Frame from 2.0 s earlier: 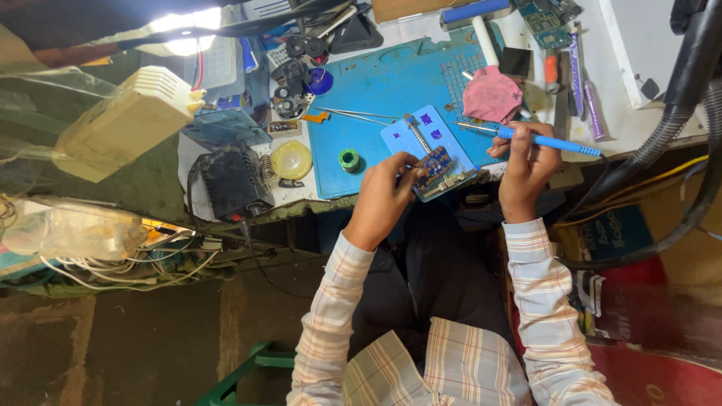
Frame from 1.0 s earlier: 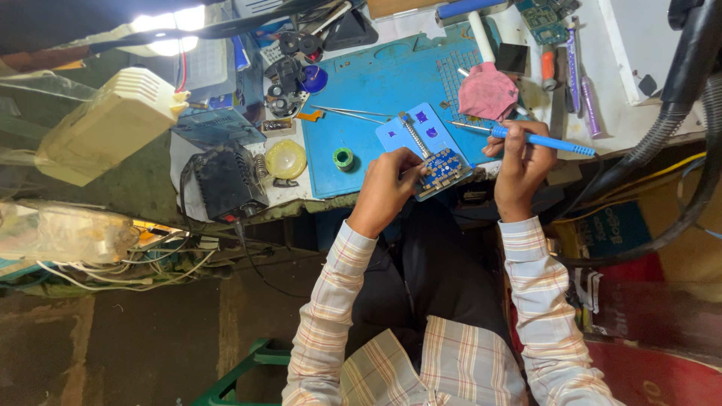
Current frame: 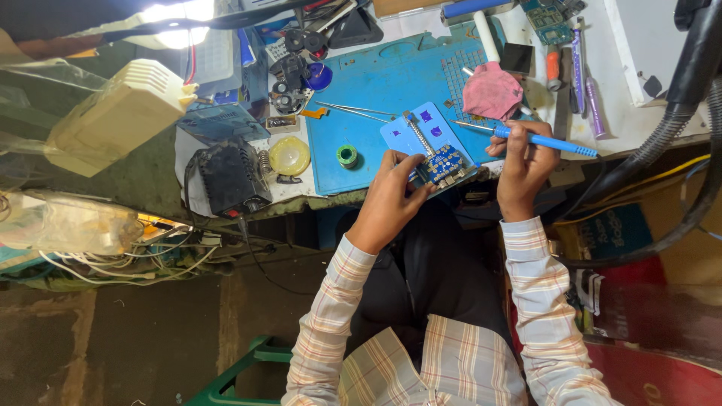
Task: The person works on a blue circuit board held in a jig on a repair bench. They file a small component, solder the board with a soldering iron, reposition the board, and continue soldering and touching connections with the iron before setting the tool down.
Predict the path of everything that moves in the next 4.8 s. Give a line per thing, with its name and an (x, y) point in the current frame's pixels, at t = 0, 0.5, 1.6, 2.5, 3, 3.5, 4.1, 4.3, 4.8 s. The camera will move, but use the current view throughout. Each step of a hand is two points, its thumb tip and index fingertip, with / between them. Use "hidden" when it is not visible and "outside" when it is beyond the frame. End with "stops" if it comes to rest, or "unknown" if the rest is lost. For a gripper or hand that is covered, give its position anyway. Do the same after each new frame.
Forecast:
blue-handled soldering iron: (528, 138) (528, 138) (470, 163) (473, 156) (482, 152) (479, 153) (475, 156) (475, 148) (454, 111)
left hand: (434, 187)/(424, 155) (433, 186)/(424, 143) (437, 195)/(431, 155) (409, 132)/(409, 118) (405, 134)/(412, 126) (412, 140)/(416, 134) (443, 144)/(440, 143) (424, 133)/(421, 127) (451, 173)/(413, 106)
right hand: (518, 127)/(510, 127) (517, 128)/(509, 128) (453, 195)/(450, 154) (446, 192)/(454, 152) (447, 192)/(463, 148) (446, 193)/(461, 149) (449, 184)/(458, 148) (446, 184)/(458, 145) (443, 117)/(436, 93)

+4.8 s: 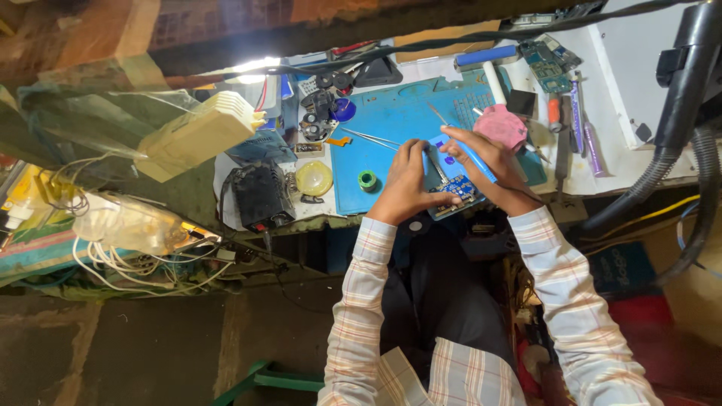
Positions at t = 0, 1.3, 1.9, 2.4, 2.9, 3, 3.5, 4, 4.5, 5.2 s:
blue-handled soldering iron: (465, 145) (452, 146) (324, 230) (306, 220) stops
left hand: (459, 203)/(425, 140) (470, 207)/(425, 149) (405, 327)/(396, 311) (378, 321)/(370, 310) (494, 275)/(460, 231) (497, 224)/(441, 176) (478, 211)/(422, 147) (477, 222)/(439, 171) (454, 221)/(446, 193) (454, 231)/(447, 194)
right hand: (453, 151)/(448, 129) (440, 151)/(435, 133) (326, 223)/(327, 215) (341, 284)/(345, 244) (440, 154)/(433, 137) (424, 145)/(413, 135) (414, 149)/(415, 142) (428, 155)/(429, 150) (412, 149)/(413, 144) (410, 147)/(411, 147)

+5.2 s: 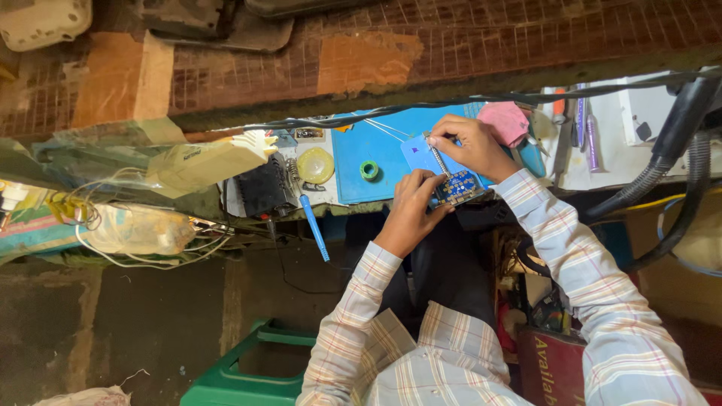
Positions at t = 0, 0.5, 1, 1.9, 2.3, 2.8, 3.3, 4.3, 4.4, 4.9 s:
left hand: (449, 211)/(445, 176) (452, 207)/(428, 155) (456, 215)/(439, 169) (459, 214)/(438, 168) (465, 211)/(441, 171) (463, 213)/(440, 183) (463, 212)/(441, 180) (476, 196)/(435, 127) (478, 196)/(437, 126) (479, 194)/(438, 120)
right hand: (412, 132)/(412, 131) (413, 131)/(413, 127) (419, 141)/(421, 132) (428, 147)/(423, 144) (428, 158)/(424, 152) (427, 163)/(423, 154) (419, 152)/(431, 147) (425, 138)/(415, 116) (419, 134)/(418, 121) (420, 137)/(422, 121)

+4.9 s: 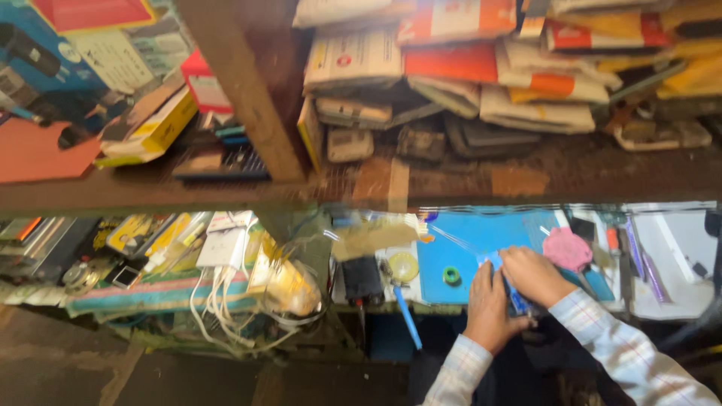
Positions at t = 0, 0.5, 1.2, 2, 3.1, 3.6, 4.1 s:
left hand: (547, 319)/(505, 246) (544, 329)/(500, 245) (532, 329)/(493, 258) (543, 314)/(502, 237) (519, 327)/(485, 254) (498, 321)/(471, 254) (502, 326)/(477, 264)
right hand: (487, 259)/(488, 247) (473, 272)/(458, 253) (478, 271)/(478, 263) outside outside outside outside

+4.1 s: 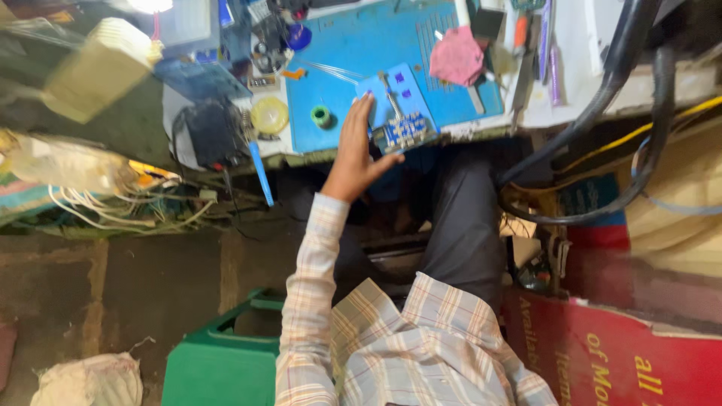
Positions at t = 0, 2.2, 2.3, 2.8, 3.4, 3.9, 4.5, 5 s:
blue-handled soldering iron: (257, 159) (257, 159) (257, 159) (257, 159) (461, 208) (523, 122) (597, 211) (576, 189)
left hand: (407, 158)/(372, 94) (320, 254)/(319, 251) (317, 250)/(318, 247) (322, 262)/(317, 258) (327, 275)/(314, 268) (404, 205)/(389, 194) (241, 238)/(249, 226) (315, 287)/(305, 278)
right hand: (447, 273)/(451, 271) (488, 202)/(487, 196) (495, 202)/(494, 195) (327, 195)/(313, 167) (478, 236)/(498, 220) (519, 183)/(558, 167) (638, 200)/(633, 182) (632, 216)/(596, 211)

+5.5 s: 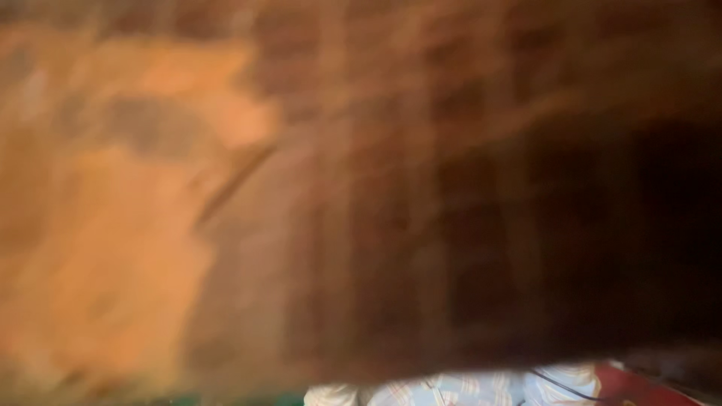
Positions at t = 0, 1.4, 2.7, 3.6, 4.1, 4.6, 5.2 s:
blue-handled soldering iron: hidden (571, 286) (558, 282) (570, 275) (550, 270) (554, 276) (550, 293)
blue circuit board: (440, 219) (440, 219) (440, 219) (431, 209) (402, 217) (391, 225) (426, 236)
light blue board jig with spring clamp: (431, 184) (431, 184) (431, 184) (413, 178) (390, 183) (384, 205) (426, 237)
left hand: (409, 252)/(393, 217) (436, 250)/(397, 182) (414, 243)/(384, 190) (406, 225)/(380, 191) (387, 235)/(352, 197) (383, 245)/(354, 204) (416, 254)/(386, 224)
right hand: (608, 286)/(598, 262) (567, 288)/(580, 275) (552, 280)/(567, 268) (568, 277)/(565, 267) (548, 277)/(545, 270) (562, 281)/(553, 279) (543, 293)/(552, 279)

